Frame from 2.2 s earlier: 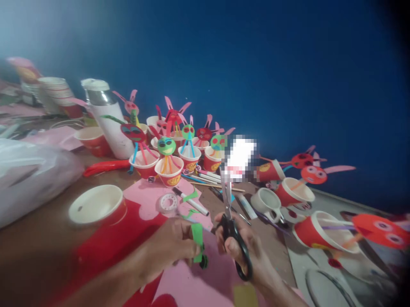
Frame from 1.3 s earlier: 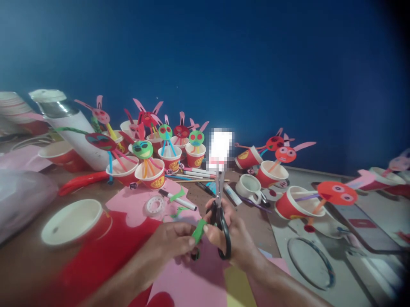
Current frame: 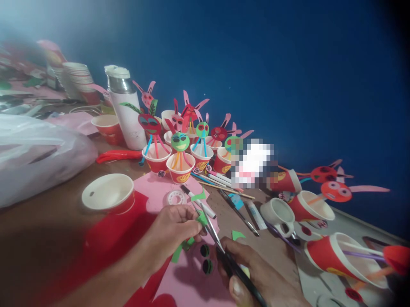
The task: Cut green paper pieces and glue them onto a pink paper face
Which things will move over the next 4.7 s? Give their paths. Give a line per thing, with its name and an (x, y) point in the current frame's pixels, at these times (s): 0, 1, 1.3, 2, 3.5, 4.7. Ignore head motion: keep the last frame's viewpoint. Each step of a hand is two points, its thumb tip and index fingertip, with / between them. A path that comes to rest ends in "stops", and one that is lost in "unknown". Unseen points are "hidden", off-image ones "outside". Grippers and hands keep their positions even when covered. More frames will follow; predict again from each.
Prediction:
black-handled scissors: (222, 252) (227, 257) (226, 257) (224, 257) (240, 232) (251, 236)
green paper strip: (202, 219) (206, 220) (205, 224) (206, 227) (214, 266) (219, 240)
left hand: (204, 225)/(200, 229) (209, 227)/(199, 233) (209, 227)/(201, 232) (208, 234)/(201, 237) (215, 271)/(213, 272) (229, 249)/(224, 258)
right hand: (223, 287)/(223, 279) (235, 293)/(222, 252) unknown

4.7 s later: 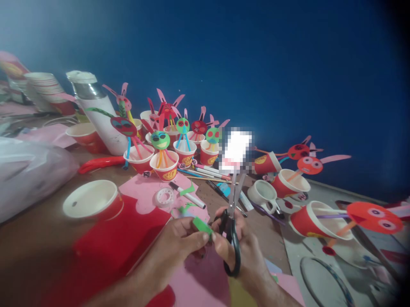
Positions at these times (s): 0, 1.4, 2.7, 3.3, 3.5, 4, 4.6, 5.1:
black-handled scissors: (231, 217) (206, 237) (212, 232) (218, 213) (220, 213) (223, 213) (244, 212) (244, 212)
green paper strip: (202, 227) (186, 214) (185, 215) (183, 209) (182, 208) (185, 211) (197, 224) (207, 231)
left hand: (212, 233)/(209, 242) (192, 218)/(192, 222) (191, 218)/(188, 224) (188, 212)/(183, 216) (189, 213)/(185, 219) (193, 214)/(190, 222) (206, 229)/(202, 236) (197, 222)/(200, 234)
right hand: (207, 233)/(217, 218) (210, 264)/(212, 257) (209, 260)/(217, 252) (237, 226)/(227, 213) (238, 225)/(228, 215) (237, 214)/(228, 214) (211, 228)/(210, 237) (225, 236)/(225, 241)

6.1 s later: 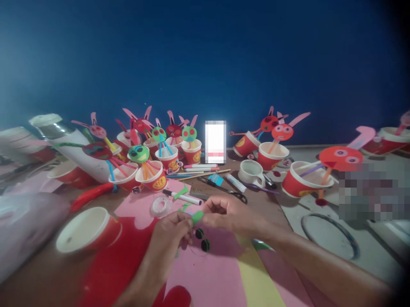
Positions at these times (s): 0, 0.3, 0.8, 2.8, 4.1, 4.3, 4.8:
black-handled scissors: (229, 193) (229, 193) (229, 193) (201, 223) (196, 225) (191, 226) (189, 227)
green paper strip: (197, 217) (203, 221) (204, 241) (166, 215) stops
left hand: (193, 219)/(192, 228) (199, 224)/(198, 230) (207, 236)/(204, 243) (165, 210)/(165, 220) stops
right hand: (204, 218)/(206, 219) (210, 221)/(214, 222) (213, 237)/(215, 237) (209, 251)/(203, 229) (201, 256)/(193, 226) (195, 259)/(188, 229) (194, 254)/(190, 229)

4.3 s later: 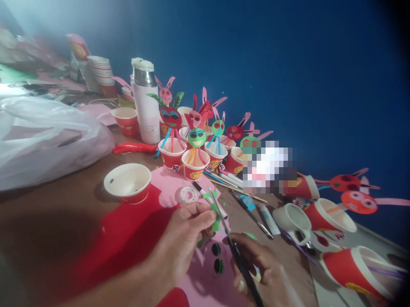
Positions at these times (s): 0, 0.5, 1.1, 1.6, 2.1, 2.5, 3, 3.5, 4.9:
black-handled scissors: (231, 243) (229, 243) (227, 245) (227, 245) (233, 238) (250, 227) (225, 250) stops
green paper strip: (215, 217) (215, 216) (216, 218) (216, 219) (215, 220) (222, 237) (209, 210) (211, 211) (209, 215)
left hand: (219, 214)/(211, 219) (220, 213)/(211, 219) (219, 213)/(212, 219) (219, 214)/(213, 218) (217, 217)/(209, 221) (224, 231)/(219, 238) (210, 206)/(203, 209) (210, 207)/(205, 211) (212, 208)/(204, 214)
right hand: (227, 283)/(222, 241) (236, 281)/(219, 241) (232, 281)/(215, 251) (231, 280)/(217, 252) (235, 262)/(224, 241) (251, 241)/(238, 225) (236, 298)/(215, 250) (234, 293)/(215, 245) (225, 286)/(213, 261)

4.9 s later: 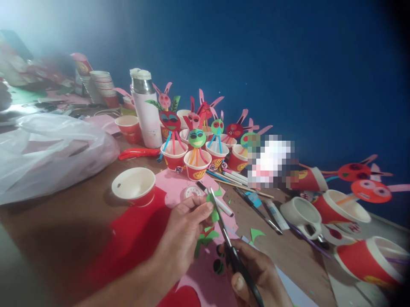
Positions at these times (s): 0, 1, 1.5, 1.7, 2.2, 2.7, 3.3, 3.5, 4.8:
black-handled scissors: (229, 246) (228, 245) (238, 235) (241, 231) (249, 222) (249, 216) (254, 215) stops
green paper strip: (213, 211) (213, 208) (212, 207) (214, 210) (209, 206) (217, 217) (224, 239) (226, 246) (232, 237)
left hand: (215, 204)/(208, 211) (213, 203)/(207, 206) (213, 204)/(205, 207) (214, 204)/(209, 208) (210, 202)/(201, 203) (221, 210)/(212, 217) (230, 232)/(218, 234) (233, 239)/(223, 240) (234, 232)/(232, 251)

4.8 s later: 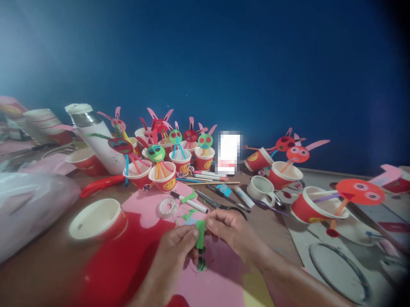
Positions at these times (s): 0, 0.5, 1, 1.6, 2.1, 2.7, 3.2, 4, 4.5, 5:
green paper strip: (200, 235) (215, 245) stops
pink paper face with dark eyes: (200, 260) (200, 260) (200, 260) (199, 255) (202, 241) (205, 278) (196, 293) stops
green paper scrap: hidden (187, 241) (187, 241) (187, 241) (187, 241) (187, 241) (187, 239) (189, 229) (194, 238) hidden
left hand: (199, 230)/(201, 247) (178, 254)/(180, 252) unknown
right hand: (205, 223)/(203, 231) (221, 233)/(218, 241) (231, 231)/(222, 237) (227, 236)/(231, 247) (213, 233)/(212, 239) (216, 254)/(213, 264) (224, 220)/(217, 227) (218, 231)/(215, 238) (217, 234)/(213, 237) (229, 226)/(229, 232)

